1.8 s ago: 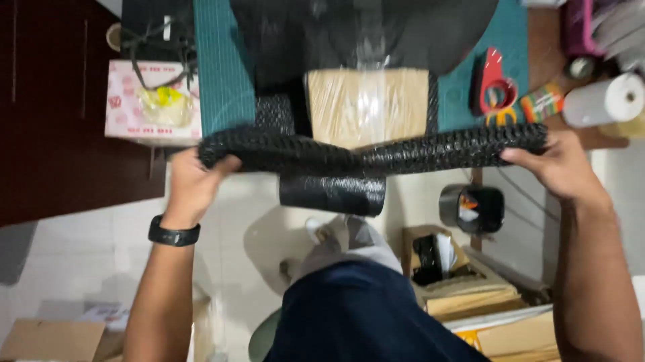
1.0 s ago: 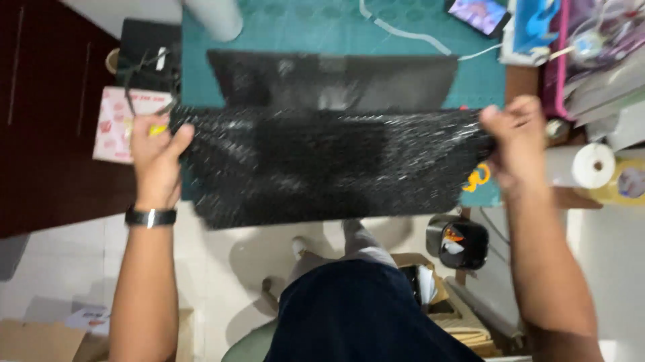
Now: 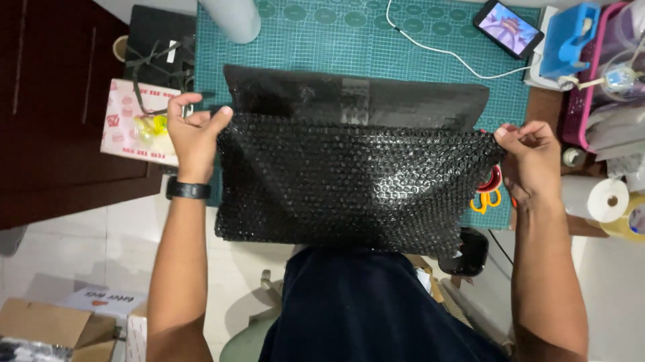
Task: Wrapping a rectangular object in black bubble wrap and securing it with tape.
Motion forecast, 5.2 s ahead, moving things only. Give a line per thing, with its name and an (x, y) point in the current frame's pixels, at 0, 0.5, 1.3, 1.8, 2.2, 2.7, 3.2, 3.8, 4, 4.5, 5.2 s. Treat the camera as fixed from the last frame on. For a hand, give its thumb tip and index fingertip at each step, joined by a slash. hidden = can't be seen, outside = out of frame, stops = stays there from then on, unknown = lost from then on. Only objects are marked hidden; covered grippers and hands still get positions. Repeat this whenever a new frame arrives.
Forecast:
black bubble wrap sheet: (351, 163) (348, 165) (368, 163) (371, 160) (371, 162) (373, 158) (374, 149) (371, 150) (369, 151) (364, 155) (364, 156)
yellow-handled scissors: (486, 197) (486, 197) (486, 197) (486, 197) (489, 197) (550, 178) (516, 147) (509, 145) (508, 145) (499, 144) (482, 141)
left hand: (226, 110)/(199, 100) (243, 124)/(227, 102) (372, 176)/(360, 140) (379, 176)/(356, 143) (382, 164)/(354, 139) (399, 156)/(351, 134) (404, 157)/(351, 134) (418, 161)/(348, 135) stops
right hand: (500, 134)/(523, 137) (493, 147)/(513, 153) (498, 149)/(509, 142) (484, 212)/(494, 203) (486, 200)/(498, 189) (539, 197)/(557, 169) (506, 163)/(521, 136) (526, 139)/(518, 136) (521, 141)/(515, 134) (512, 138)/(504, 132) (501, 135)/(488, 129)

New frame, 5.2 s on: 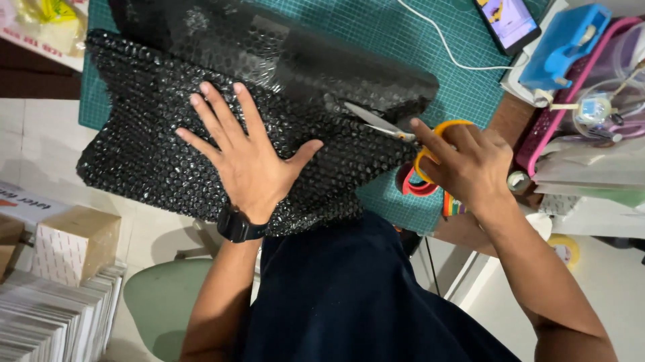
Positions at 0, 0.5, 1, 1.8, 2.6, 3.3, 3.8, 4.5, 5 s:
black bubble wrap sheet: (257, 116) (251, 117) (245, 119) (234, 118) (231, 116) (224, 115) (204, 110) (197, 100) (213, 88)
yellow-handled scissors: (407, 137) (390, 133) (376, 130) (349, 116) (322, 108) (296, 92) (236, 52) outside (409, 40)
black bubble wrap offcut strip: hidden hidden hidden hidden hidden hidden hidden (246, 133) (243, 148)
left hand: (328, 138)/(236, 86) (328, 137)/(236, 85) (331, 137)/(239, 89) (330, 142)/(238, 90) (328, 143)/(238, 90) (326, 146)/(240, 90) (326, 145)/(239, 90) (270, 136)/(232, 104) (259, 153)/(250, 143)
right hand: (433, 136)/(417, 124) (425, 132)/(401, 119) (422, 134)/(383, 117) (366, 122)/(357, 111) (332, 114)/(319, 109) (301, 92)/(286, 89) (214, 49)/(200, 46) outside (410, 25)/(410, 21)

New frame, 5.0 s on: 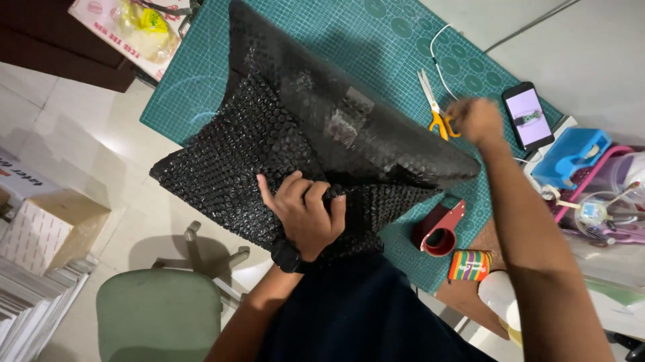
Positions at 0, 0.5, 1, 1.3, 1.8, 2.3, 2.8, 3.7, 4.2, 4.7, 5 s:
black bubble wrap sheet: (312, 136) (294, 156) (305, 151) (324, 149) (348, 145) (401, 149) (419, 143) (422, 128) (421, 127) (408, 140) (404, 145)
black bubble wrap offcut strip: (312, 186) (292, 222) (230, 253) (226, 235) hidden hidden hidden hidden hidden hidden hidden
left hand: (339, 197)/(327, 186) (310, 225)/(295, 219) (215, 269)/(203, 271) (200, 246)/(190, 235) (273, 124)/(255, 100) (435, 84)/(443, 42) (373, 197)/(382, 164) (379, 186)/(374, 179) (381, 186)/(376, 180) (364, 212)/(366, 188) (369, 217)/(372, 190)
right hand: (451, 111)/(451, 108) (321, 159)/(330, 67) (329, 151)/(348, 69) (332, 149)/(355, 70) (379, 154)/(442, 118) (342, 236)/(398, 228) (382, 195)/(405, 168) (412, 188)/(400, 174) (402, 191)/(402, 177) (396, 215)/(402, 195) (469, 252)/(476, 250)

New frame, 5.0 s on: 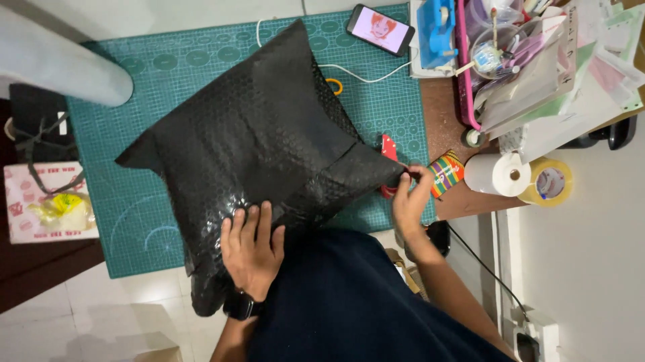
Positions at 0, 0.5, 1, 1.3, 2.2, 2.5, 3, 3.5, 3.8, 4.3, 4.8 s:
black bubble wrap sheet: (260, 153) (250, 167) (228, 176) (212, 189) (217, 188) (237, 176) (244, 174) (258, 168) (267, 159) (272, 162) (231, 157)
red tape dispenser: (392, 168) (394, 155) (407, 76) (240, 100) (345, 262) (339, 264) (377, 291) (396, 186) (402, 181) (401, 189) (401, 189)
left hand: (282, 224)/(266, 204) (295, 236)/(267, 208) (289, 239)/(263, 214) (288, 237)/(262, 215) (280, 242)/(254, 228) (284, 245)/(276, 221) (301, 234)/(277, 215) (310, 234)/(276, 213) (275, 187)/(257, 185) (212, 53)/(205, 88) (73, 198)/(105, 170)
right hand: (405, 175)/(408, 170) (390, 182)/(397, 170) (364, 135)/(387, 91) (202, 135)/(199, 96) (326, 315)/(332, 270) (330, 307)/(336, 266) (344, 292)/(357, 279) (386, 211)/(395, 187) (381, 192)/(383, 188) (342, 184)/(326, 181) (344, 147)/(336, 137)

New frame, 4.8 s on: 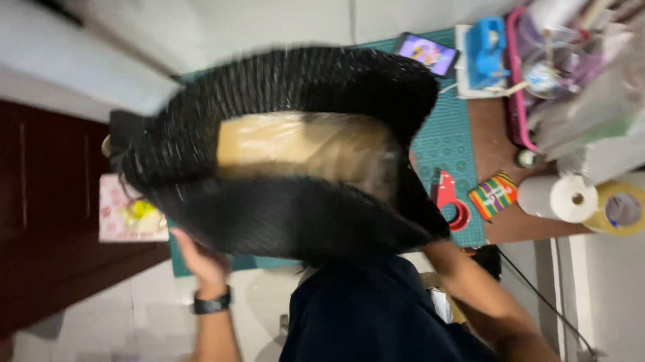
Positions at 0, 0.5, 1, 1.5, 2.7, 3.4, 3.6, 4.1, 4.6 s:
black bubble wrap sheet: (292, 176) (298, 223) (319, 209) (321, 205) (318, 214) (315, 215) (317, 223) (311, 221) (322, 214)
brown rectangular package: (305, 149) (308, 209) (311, 188) (311, 188) hidden (258, 219) (305, 197) (290, 204) hidden
left hand: (172, 207)/(192, 185) (179, 313)/(194, 262) (295, 245)/(286, 233) (341, 258)/(336, 231) (339, 238)/(336, 233) (340, 238)/(339, 216) (341, 240)/(341, 215) (338, 241)/(338, 216) (340, 233)/(336, 234)
right hand: (395, 168)/(386, 159) (548, 266)/(503, 203) (342, 231)/(342, 211) (333, 220)/(331, 200) (340, 221)/(330, 212) (368, 209)/(364, 198) (368, 212)/(365, 207) (331, 170)/(321, 177) (342, 220)/(332, 214)

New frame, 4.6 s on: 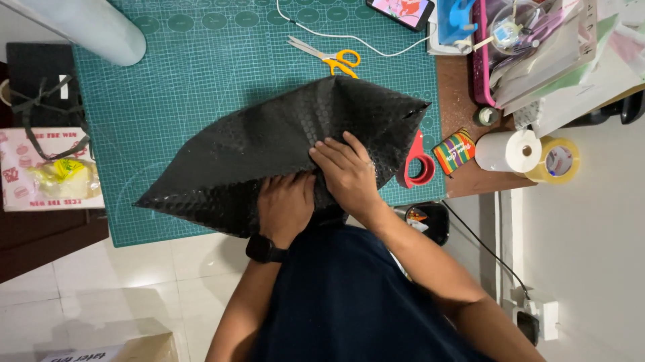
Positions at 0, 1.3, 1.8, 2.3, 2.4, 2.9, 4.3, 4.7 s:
black bubble wrap sheet: (297, 153) (291, 156) (295, 154) (290, 154) (296, 149) (303, 151) (277, 165) (279, 165)
red tape dispenser: (416, 162) (416, 162) (416, 162) (416, 162) (416, 162) (416, 162) (303, 105) (308, 143)
left hand: (316, 174)/(310, 177) (310, 184)/(305, 178) (319, 187)/(313, 168) (311, 188)/(310, 169) (310, 188)/(309, 168) (320, 185)/(314, 167) (309, 187)/(304, 176) (313, 187)/(307, 176)
right hand: (320, 157)/(310, 151) (320, 184)/(313, 162) (325, 178)/(317, 158) (344, 115)/(336, 103) (386, 84)/(404, 58) (444, 162)/(457, 150) (289, 89)/(306, 86) (291, 131)/(314, 131)

